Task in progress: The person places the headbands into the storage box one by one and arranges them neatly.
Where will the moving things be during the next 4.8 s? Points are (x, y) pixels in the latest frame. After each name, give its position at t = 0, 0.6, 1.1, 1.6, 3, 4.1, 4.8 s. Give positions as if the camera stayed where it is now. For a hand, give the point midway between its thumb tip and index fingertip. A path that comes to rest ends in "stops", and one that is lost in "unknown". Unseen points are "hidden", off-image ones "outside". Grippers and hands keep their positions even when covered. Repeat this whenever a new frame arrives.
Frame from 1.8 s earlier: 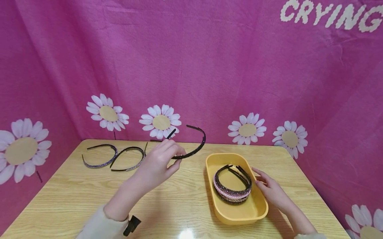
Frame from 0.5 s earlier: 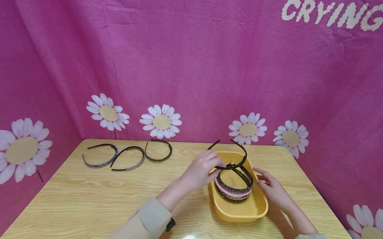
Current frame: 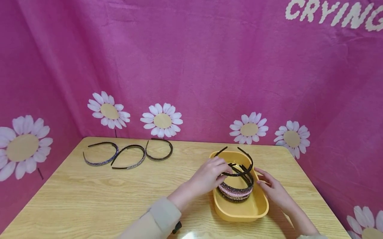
black beaded headband: (239, 175) (239, 184) (239, 186) (239, 189) stops
left hand: (230, 172) (233, 180) (234, 182) (234, 185) (216, 165) (173, 149) (170, 151)

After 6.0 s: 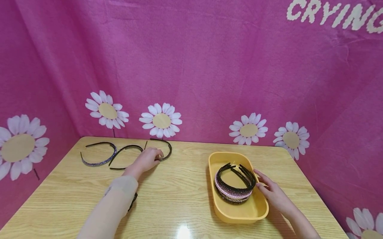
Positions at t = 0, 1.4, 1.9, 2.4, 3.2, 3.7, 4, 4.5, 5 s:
dark rhinestone headband: (164, 158) (168, 156) (172, 156) (176, 152) (188, 150) (203, 153) (213, 157) (230, 168) (237, 175)
left hand: (165, 158) (166, 156) (169, 155) (172, 154) (181, 151) (194, 154) (202, 159) (216, 168) (225, 173)

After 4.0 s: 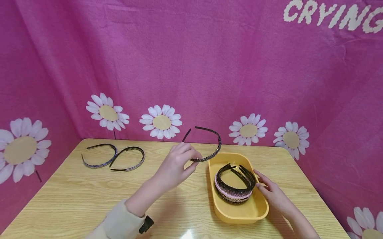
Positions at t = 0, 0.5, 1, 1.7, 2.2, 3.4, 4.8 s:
dark rhinestone headband: (212, 156) (228, 167) (236, 175) (238, 180) (239, 185) (239, 186) (236, 187)
left hand: (201, 159) (215, 168) (224, 173) (227, 177) (232, 181) (233, 182) (209, 172)

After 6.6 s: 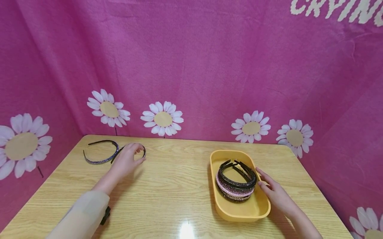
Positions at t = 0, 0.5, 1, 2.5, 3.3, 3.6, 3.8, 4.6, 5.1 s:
silver rhinestone headband: (144, 153) (144, 153) (143, 156) (150, 154) (153, 152) (152, 152) (154, 153) hidden (178, 150)
left hand: (149, 153) (148, 154) (149, 157) (149, 154) (150, 152) (150, 152) (150, 151) (157, 146) (165, 145)

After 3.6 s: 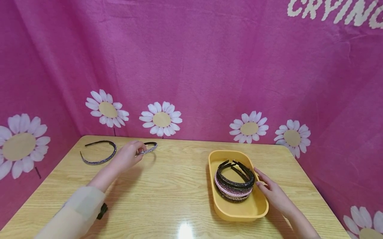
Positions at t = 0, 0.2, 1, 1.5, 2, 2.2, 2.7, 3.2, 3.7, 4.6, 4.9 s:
silver rhinestone headband: (152, 149) (154, 148) (165, 142) (176, 141) (193, 141) (200, 142) (217, 148) (230, 158) (240, 169) (243, 180) (243, 181)
left hand: (149, 152) (149, 151) (155, 147) (163, 145) (175, 144) (180, 144) (194, 148) (207, 156) (219, 163) (226, 172) (226, 172)

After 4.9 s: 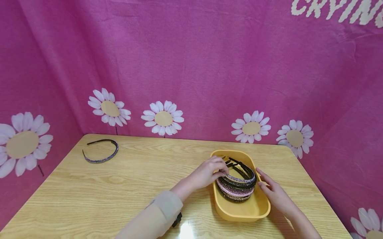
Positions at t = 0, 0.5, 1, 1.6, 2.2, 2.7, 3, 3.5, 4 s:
left hand: (227, 172) (228, 172) (227, 174) (228, 172) (222, 167) (212, 165) (197, 162) (168, 156) (140, 150)

